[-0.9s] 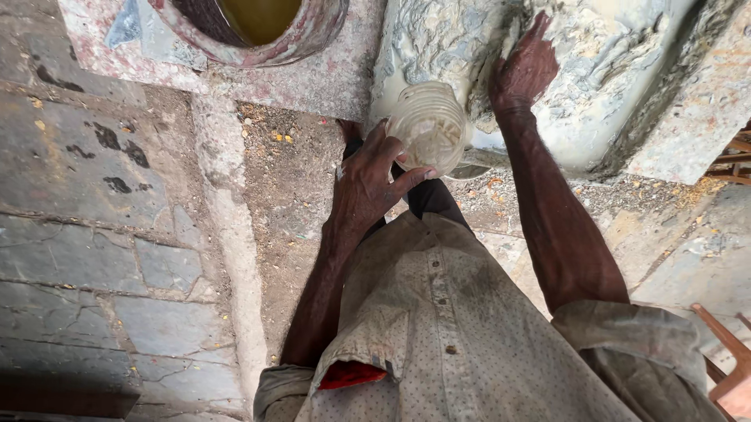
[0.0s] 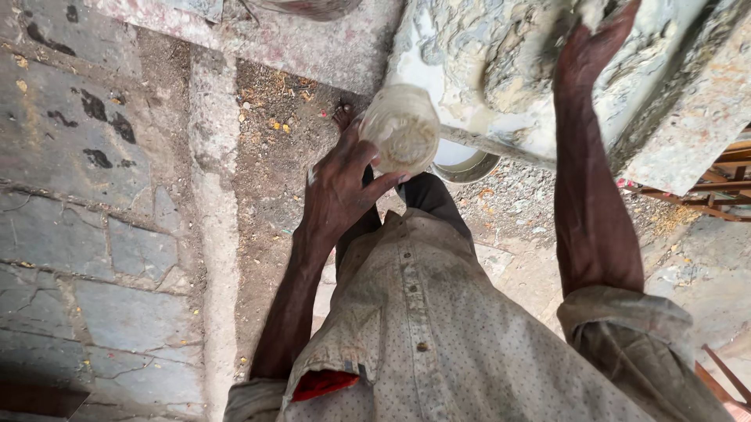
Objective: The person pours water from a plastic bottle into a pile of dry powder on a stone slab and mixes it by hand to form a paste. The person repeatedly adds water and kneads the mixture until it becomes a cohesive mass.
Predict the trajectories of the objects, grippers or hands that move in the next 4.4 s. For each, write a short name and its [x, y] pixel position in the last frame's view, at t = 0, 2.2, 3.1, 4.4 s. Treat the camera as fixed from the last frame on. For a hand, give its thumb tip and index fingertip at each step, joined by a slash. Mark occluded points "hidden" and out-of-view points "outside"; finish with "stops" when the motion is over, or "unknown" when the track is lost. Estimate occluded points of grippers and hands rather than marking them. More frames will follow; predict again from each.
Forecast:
clear ribbed plastic jar: [400, 130] [439, 171] [534, 180] [509, 185]
grey-white paste mass: [534, 59] [468, 28] [552, 36] [524, 61]
left hand: [402, 177]/[373, 156] [438, 192]/[431, 180] [502, 226]/[487, 182] [514, 216]/[501, 165]
right hand: [584, 24]/outside outside [588, 56]/[563, 41] [526, 92]/[522, 78]

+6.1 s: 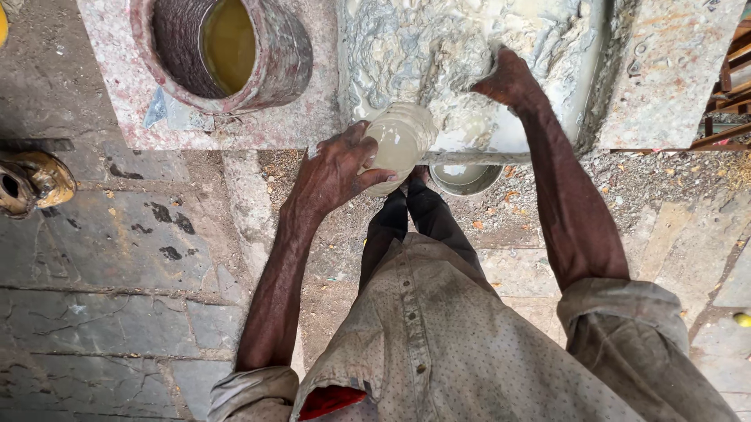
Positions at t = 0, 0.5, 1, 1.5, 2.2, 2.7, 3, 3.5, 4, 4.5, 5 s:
clear ribbed plastic jar: [395, 144] [397, 130] [410, 138] [418, 129] [430, 131] [434, 119] [429, 112] [427, 110] [425, 100] [417, 105] [418, 101]
grey-white paste mass: [464, 64] [467, 69] [462, 56] [454, 57] [451, 54] [453, 52] [444, 58] [462, 52] [475, 28] [485, 24] [493, 29]
left hand: [394, 177]/[374, 147] [393, 170]/[369, 144] [404, 176]/[382, 154] [412, 173]/[393, 148] [423, 175]/[399, 147] [418, 162]/[396, 140] [417, 155]/[392, 133] [417, 154]/[397, 129] [417, 149]/[393, 127] [411, 152]/[385, 131] [410, 146]/[381, 132]
right hand: [475, 91]/[489, 66] [526, 101]/[552, 89] [529, 78]/[567, 64] [556, 37]/[592, 25] [522, 54]/[533, 49] [523, 49]/[566, 40] [536, 21]/[567, 8] outside [483, 11]/outside outside outside

